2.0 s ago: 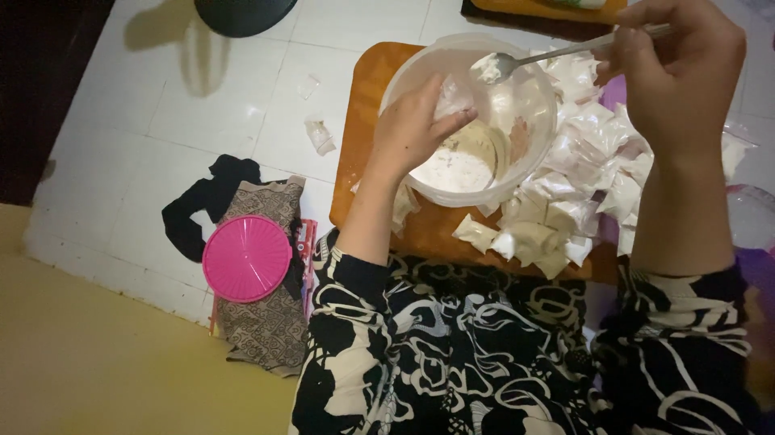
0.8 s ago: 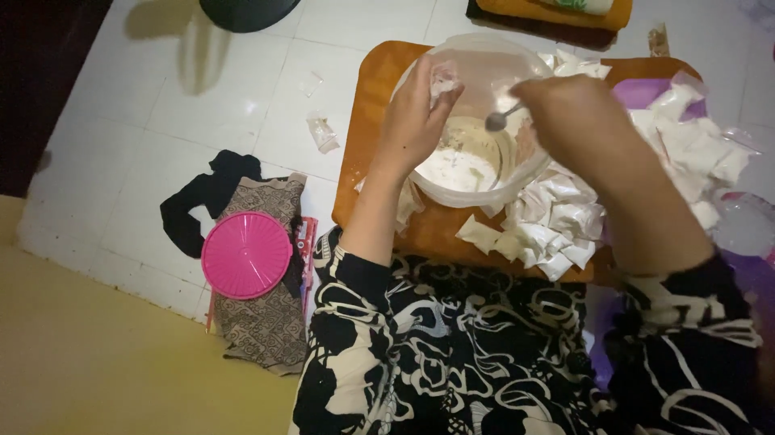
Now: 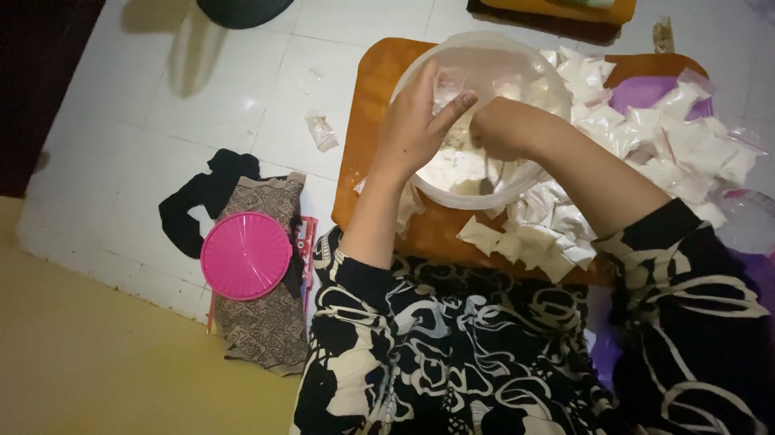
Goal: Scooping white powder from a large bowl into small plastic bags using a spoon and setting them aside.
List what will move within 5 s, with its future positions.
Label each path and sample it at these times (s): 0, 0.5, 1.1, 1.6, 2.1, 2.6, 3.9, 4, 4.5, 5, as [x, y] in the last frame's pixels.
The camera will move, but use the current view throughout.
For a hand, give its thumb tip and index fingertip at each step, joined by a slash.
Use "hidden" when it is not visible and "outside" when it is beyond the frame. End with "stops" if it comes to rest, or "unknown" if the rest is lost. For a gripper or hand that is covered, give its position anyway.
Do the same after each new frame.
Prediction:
long metal spoon: [486, 167] [458, 137] [569, 54] [549, 66] [511, 97] [511, 114] [453, 136] [454, 126] [474, 97] [525, 52]
small clear plastic bag: [447, 88] [448, 88] [456, 90] [460, 99] [454, 97] [438, 78] [446, 83] stops
left hand: [473, 96]/[454, 72] [471, 93]/[450, 91] [480, 105]/[440, 68] [485, 114]/[455, 103] [484, 103]/[462, 91] [458, 79]/[457, 71] [479, 92]/[456, 58] stops
right hand: [494, 143]/[482, 148] [477, 118]/[471, 127] [625, 36]/[612, 27] [602, 48]/[588, 34] [539, 107]/[533, 105] [527, 126]/[507, 98] [476, 112]/[460, 98] [468, 99]/[466, 79] [501, 79]/[500, 43] [566, 38]/[586, 3]

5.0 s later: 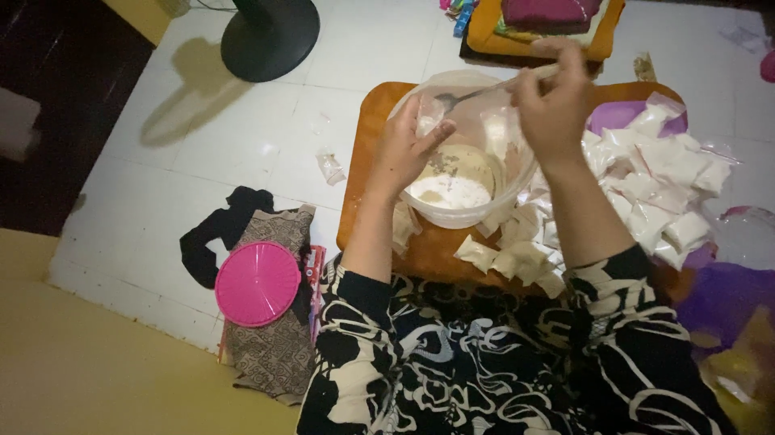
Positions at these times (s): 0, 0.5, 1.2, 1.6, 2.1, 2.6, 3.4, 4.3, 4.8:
long metal spoon: [494, 87] [539, 74] [446, 161] [447, 152] [523, 96] [536, 89] [467, 131] [485, 176] [475, 191]
left hand: [456, 122]/[435, 95] [464, 138]/[436, 113] [457, 133]/[428, 108] [457, 134]/[428, 104] [459, 133]/[426, 102] [461, 138]/[434, 128] [461, 138]/[430, 134] [449, 127]/[433, 118] [449, 129]/[432, 109]
right hand: [528, 74]/[539, 45] [593, 55]/[613, 24] [461, 155]/[464, 157] [450, 140]/[458, 136] [563, 80]/[555, 74] [590, 70]/[580, 65] [492, 132]/[489, 130] [472, 139]/[467, 138] [482, 169]/[483, 177]

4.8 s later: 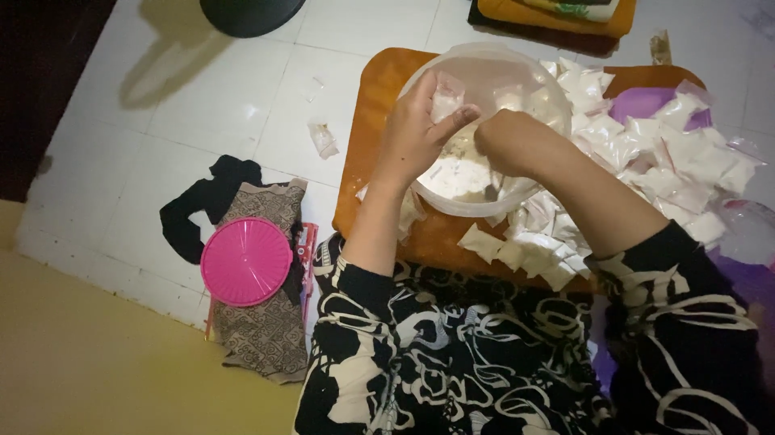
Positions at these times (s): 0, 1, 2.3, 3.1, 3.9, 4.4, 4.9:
long metal spoon: [490, 176] [547, 81] [524, 94] [569, 73] [540, 72] [503, 106] [525, 104]
left hand: [479, 110]/[456, 85] [481, 110]/[457, 96] [480, 109]/[454, 95] [487, 115]/[457, 74] [485, 120]/[455, 101] [480, 110]/[461, 93] [475, 101]/[454, 85]
right hand: [500, 153]/[500, 161] [599, 59]/[580, 49] [577, 67]/[565, 61] [617, 56]/[616, 42] [607, 45]/[588, 40] [537, 112]/[524, 113] [561, 100]/[531, 87]

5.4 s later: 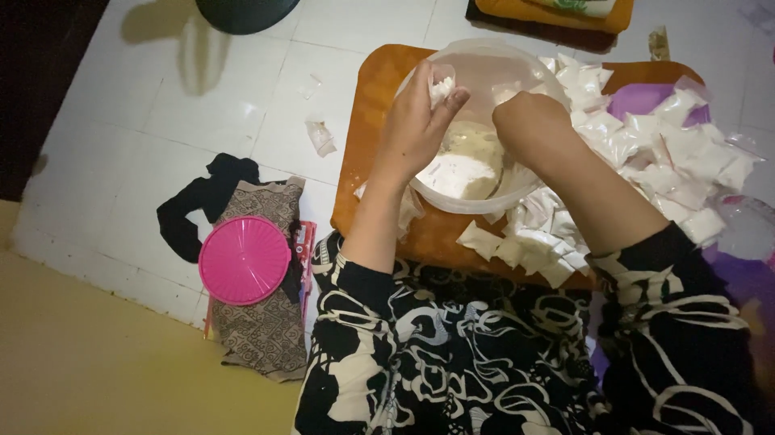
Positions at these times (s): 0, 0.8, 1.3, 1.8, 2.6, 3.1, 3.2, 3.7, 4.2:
long metal spoon: [505, 157] [490, 164] [474, 145] [472, 155] stops
small clear plastic bag: [441, 86] [447, 94] [456, 89] [481, 97] [475, 103] [475, 105] [474, 110] [480, 104] [480, 105]
left hand: [464, 90]/[447, 84] [481, 106]/[445, 77] [487, 104]/[449, 81] [479, 110]/[466, 82] [454, 90]/[456, 93] [458, 89]/[460, 94] [458, 92]/[463, 95] stops
right hand: [518, 144]/[521, 136] [511, 132]/[510, 133] [492, 93]/[487, 103] [506, 84]/[509, 82] [500, 84]/[505, 82] [494, 98]/[501, 97] [494, 102]/[501, 101] [500, 88]/[508, 88] [501, 91]/[506, 90]

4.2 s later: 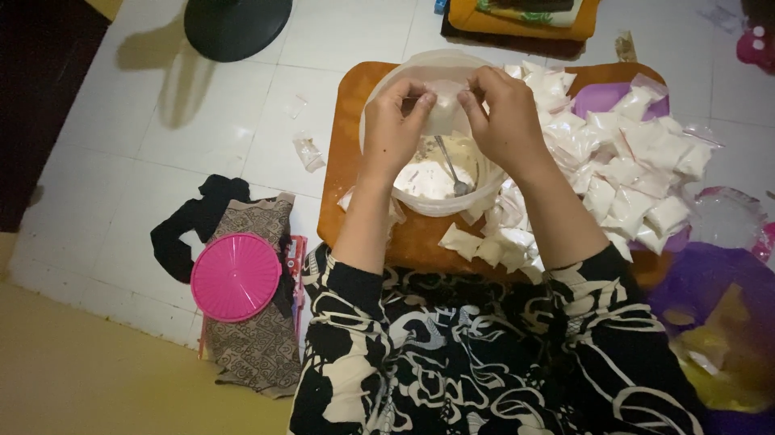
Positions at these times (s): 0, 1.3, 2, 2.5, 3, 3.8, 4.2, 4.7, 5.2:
left hand: [430, 99]/[431, 98] [446, 111]/[439, 112] stops
right hand: [464, 96]/[469, 96] [455, 108]/[459, 106] [455, 108]/[457, 106] [456, 110]/[458, 105] [456, 110]/[459, 105] [457, 112]/[459, 107] [456, 111]/[458, 107] stops

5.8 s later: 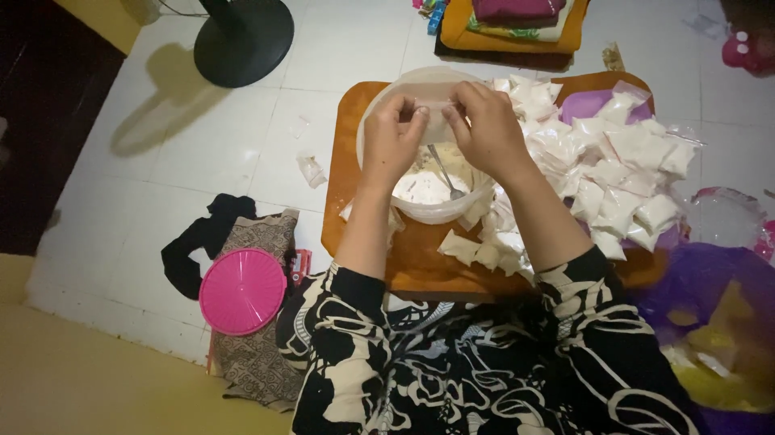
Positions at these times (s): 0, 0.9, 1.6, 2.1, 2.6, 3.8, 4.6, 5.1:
small clear plastic bag: [434, 120] [433, 123] [431, 122] [433, 124] [433, 119] [428, 122] [566, 119] hidden
left hand: [424, 111]/[420, 112] [429, 115]/[424, 118] [421, 114]/[420, 113] [427, 117]/[423, 118] [417, 109]/[416, 110] [415, 112]/[416, 112] [398, 100]/[396, 95] [323, 189]/[320, 178]
right hand: [445, 108]/[450, 108] [441, 116]/[443, 111] [444, 119]/[443, 96] [442, 120]/[443, 111] [449, 109]/[452, 102] [442, 118]/[446, 113] [582, 133]/[585, 131] [480, 240]/[476, 223]

